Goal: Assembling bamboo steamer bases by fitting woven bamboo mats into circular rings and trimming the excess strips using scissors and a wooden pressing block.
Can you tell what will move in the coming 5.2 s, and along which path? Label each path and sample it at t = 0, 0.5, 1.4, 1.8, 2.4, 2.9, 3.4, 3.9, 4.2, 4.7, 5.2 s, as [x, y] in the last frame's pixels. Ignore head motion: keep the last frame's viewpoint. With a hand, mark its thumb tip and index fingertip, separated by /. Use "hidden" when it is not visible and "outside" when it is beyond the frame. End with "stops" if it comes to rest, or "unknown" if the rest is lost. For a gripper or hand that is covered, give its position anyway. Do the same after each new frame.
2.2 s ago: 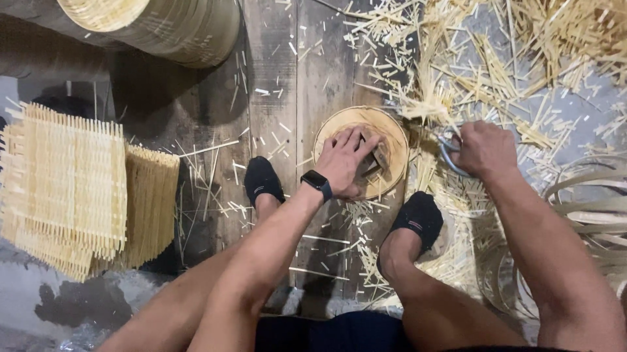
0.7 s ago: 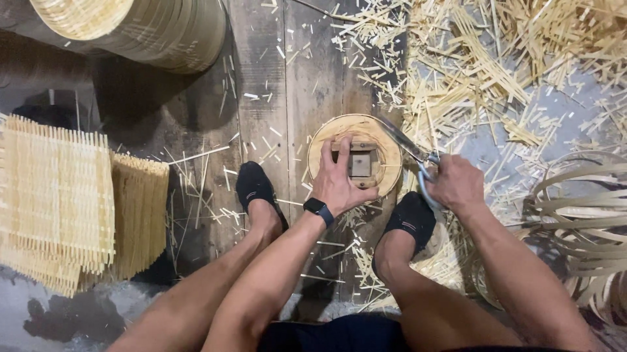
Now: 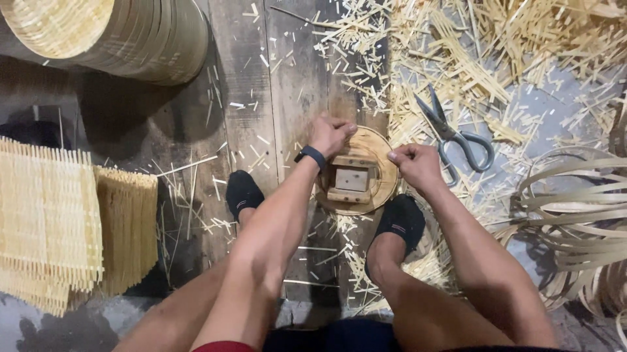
round wooden pressing block with handle: [355, 174] [354, 175] [350, 161] [357, 164] [360, 163] [401, 161] [449, 155] [445, 161] [440, 162] [438, 164] [418, 169]
round bamboo steamer base: [355, 170] [353, 173] [351, 161] [350, 162] [352, 157] [328, 154] [329, 152] [314, 131] [203, 10] [71, 12] [77, 13]
left hand: [354, 128]/[347, 123] [310, 158]/[307, 162] [325, 185]/[330, 180] [305, 162]/[324, 161] [309, 154]/[324, 159] [265, 139]/[289, 143] [286, 160]/[285, 157] [343, 164]/[346, 150] [197, 78]/[212, 63] [100, 48]/[98, 25] [99, 40]/[98, 20]
right hand: [390, 154]/[392, 156] [394, 176]/[391, 176] [382, 183]/[380, 187] [344, 174]/[397, 136] [350, 178]/[390, 149] [412, 172]/[425, 136] [466, 169]/[462, 139] [462, 174]/[458, 145] [458, 174]/[460, 148] [454, 175]/[456, 158] [435, 176]/[442, 153]

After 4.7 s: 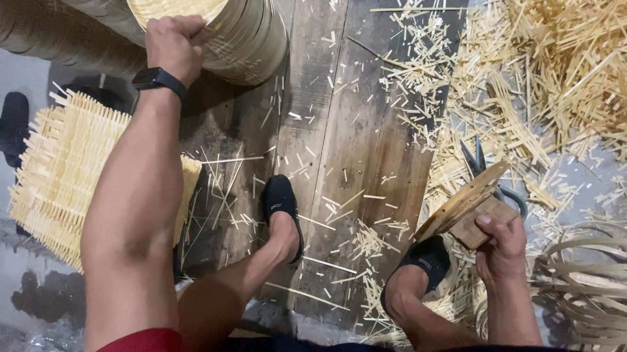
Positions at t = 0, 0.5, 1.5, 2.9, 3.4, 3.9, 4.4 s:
round wooden pressing block with handle: [470, 207] [454, 208] [383, 162] hidden hidden hidden hidden
woven bamboo mat: [83, 166] [83, 166] [103, 172] [386, 162] [388, 161] [395, 153] [395, 156]
bundle of bamboo rings: [586, 269] [586, 269] [586, 269] [586, 269] [586, 269] outside outside
left hand: [197, 41]/[205, 23] [199, 35]/[205, 18] [252, 136]/[250, 97] [345, 161]/[328, 147] [371, 212]/[395, 181] [374, 206]/[402, 180] [375, 207]/[402, 179]
right hand: [485, 220]/[487, 206] [471, 217]/[478, 198] [419, 186]/[410, 181] [432, 179]/[447, 173] [594, 259]/[603, 258] outside outside

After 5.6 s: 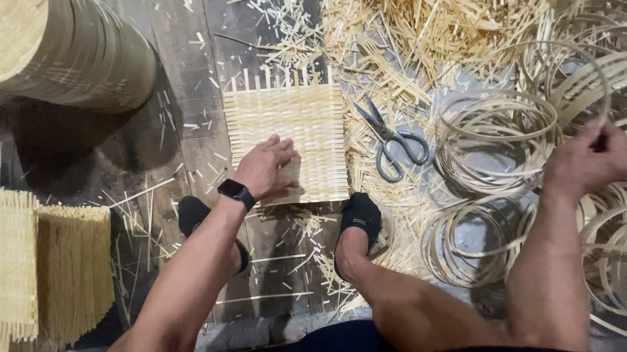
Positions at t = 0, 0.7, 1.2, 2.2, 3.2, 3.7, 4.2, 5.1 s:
woven bamboo mat: [287, 141] [277, 143] [277, 143] [277, 143] [277, 143] [277, 143] [277, 143] [282, 153]
thin bamboo ring: [549, 93] [356, 94] [337, 233] [310, 163] [274, 135] [280, 150] [282, 150] [288, 163]
left hand: [293, 182]/[294, 149] [337, 137]/[329, 121] [309, 117]/[328, 166] [229, 104]/[232, 128] [206, 134]/[221, 140] [231, 152]/[225, 151] [236, 153]/[228, 152] [246, 145]/[233, 139]
right hand: [591, 134]/[593, 124] [347, 162]/[364, 137] [324, 177]/[334, 165] [353, 102]/[345, 119] [326, 128]/[327, 113] [322, 140]/[329, 130] [326, 139]/[333, 132] [311, 156]/[321, 129]

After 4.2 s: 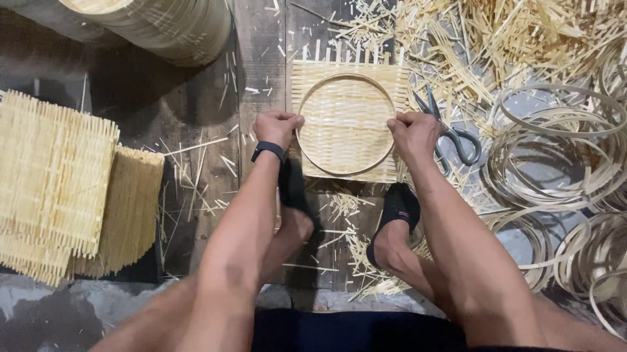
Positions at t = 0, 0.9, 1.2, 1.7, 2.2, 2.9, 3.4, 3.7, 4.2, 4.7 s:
large metal scissors: [443, 130] [443, 130] [443, 130] [443, 130] [443, 130] [453, 132] [440, 164] [439, 147] [411, 129] [410, 125]
woven bamboo mat: [348, 119] [349, 124] [367, 111] [354, 120] [345, 132] [363, 131] stops
thin bamboo ring: [346, 124] [350, 137] [362, 123] [354, 124] [344, 135] [357, 132] [360, 135] [359, 133] [362, 134] [364, 137]
left hand: [301, 120]/[293, 117] [312, 114]/[300, 107] [350, 69]/[350, 66] [348, 75]/[347, 81] [348, 101]/[340, 83] [342, 180]/[345, 158] [378, 140]/[362, 115] [372, 159]/[367, 128] [370, 158]/[361, 101] [363, 166]/[377, 111]
right hand: [392, 120]/[399, 115] [376, 132]/[391, 108] [323, 169]/[330, 126] [369, 76]/[367, 68] [407, 77]/[396, 76] [447, 166]/[475, 138] [428, 174]/[440, 176] [431, 163]/[445, 149] [424, 140]/[440, 140] [418, 141]/[437, 132]

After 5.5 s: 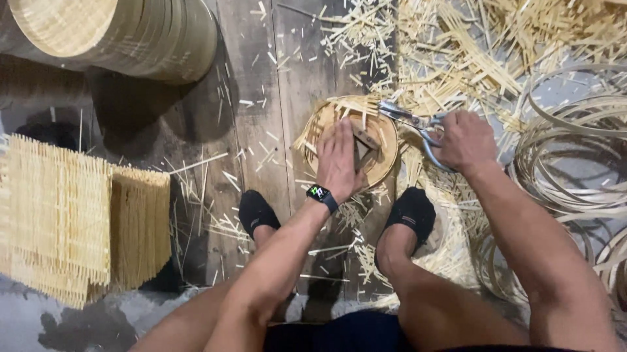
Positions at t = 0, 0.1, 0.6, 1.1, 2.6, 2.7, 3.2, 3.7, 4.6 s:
large metal scissors: [416, 123] [409, 126] [416, 123] [418, 129] [401, 126] [401, 121] [411, 124] [466, 187] [448, 112]
round wooden pressing block with handle: [355, 147] [359, 151] [354, 146] [350, 153] [351, 155] [348, 151] [342, 153] [342, 140] [358, 165]
woven bamboo mat: [349, 147] [355, 150] [354, 146] [350, 153] [351, 155] [348, 151] [342, 153] [342, 141] [360, 163]
thin bamboo ring: [353, 147] [357, 151] [354, 146] [350, 153] [351, 155] [348, 151] [342, 153] [342, 141] [360, 163]
left hand: [360, 172]/[340, 121] [359, 171]/[353, 120] [380, 166]/[362, 126] [358, 187]/[371, 150] [362, 178]/[369, 136] [350, 171]/[371, 134] [341, 166]/[370, 150] [354, 156]/[335, 114] [363, 119]/[355, 115]
right hand: [422, 140]/[451, 129] [415, 140]/[447, 125] [425, 138]/[445, 128] [428, 139]/[450, 127] [415, 139]/[441, 124] [424, 136]/[441, 124] [415, 144]/[442, 141] [480, 196]/[498, 192] [401, 154]/[402, 155]

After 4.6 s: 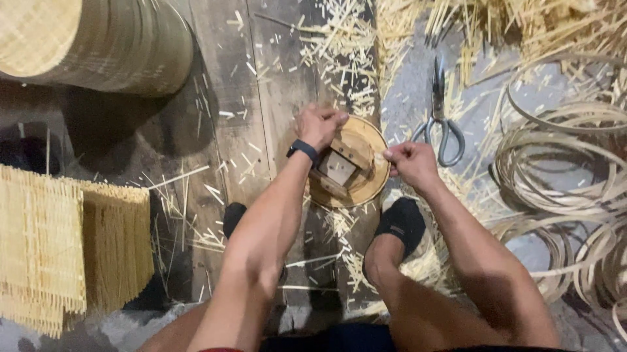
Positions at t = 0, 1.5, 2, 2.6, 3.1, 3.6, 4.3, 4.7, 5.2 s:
round wooden pressing block with handle: [344, 164] [352, 151] [358, 162] [423, 147] [421, 157] [357, 162] [363, 190] [364, 192] [369, 193]
woven bamboo mat: [346, 162] [351, 150] [349, 162] [317, 152] [297, 114] [31, 25] [46, 15] [46, 14] [64, 20]
thin bamboo ring: [346, 162] [351, 150] [349, 162] [317, 152] [297, 114] [31, 25] [46, 15] [46, 14] [64, 20]
left hand: [347, 118]/[339, 114] [323, 177]/[325, 170] [312, 160]/[310, 142] [265, 135]/[274, 136] [336, 140]/[337, 127] [36, 57]/[52, 32] [85, 62]/[79, 47] [74, 47]/[67, 25] [96, 60]/[84, 24]
right hand: [386, 153]/[387, 154] [384, 169]/[380, 173] [339, 188]/[393, 127] [445, 152]/[430, 140] [442, 162]/[427, 146] [418, 148]/[410, 137] [409, 167]/[403, 156] [407, 171]/[403, 158] [410, 172]/[412, 158]

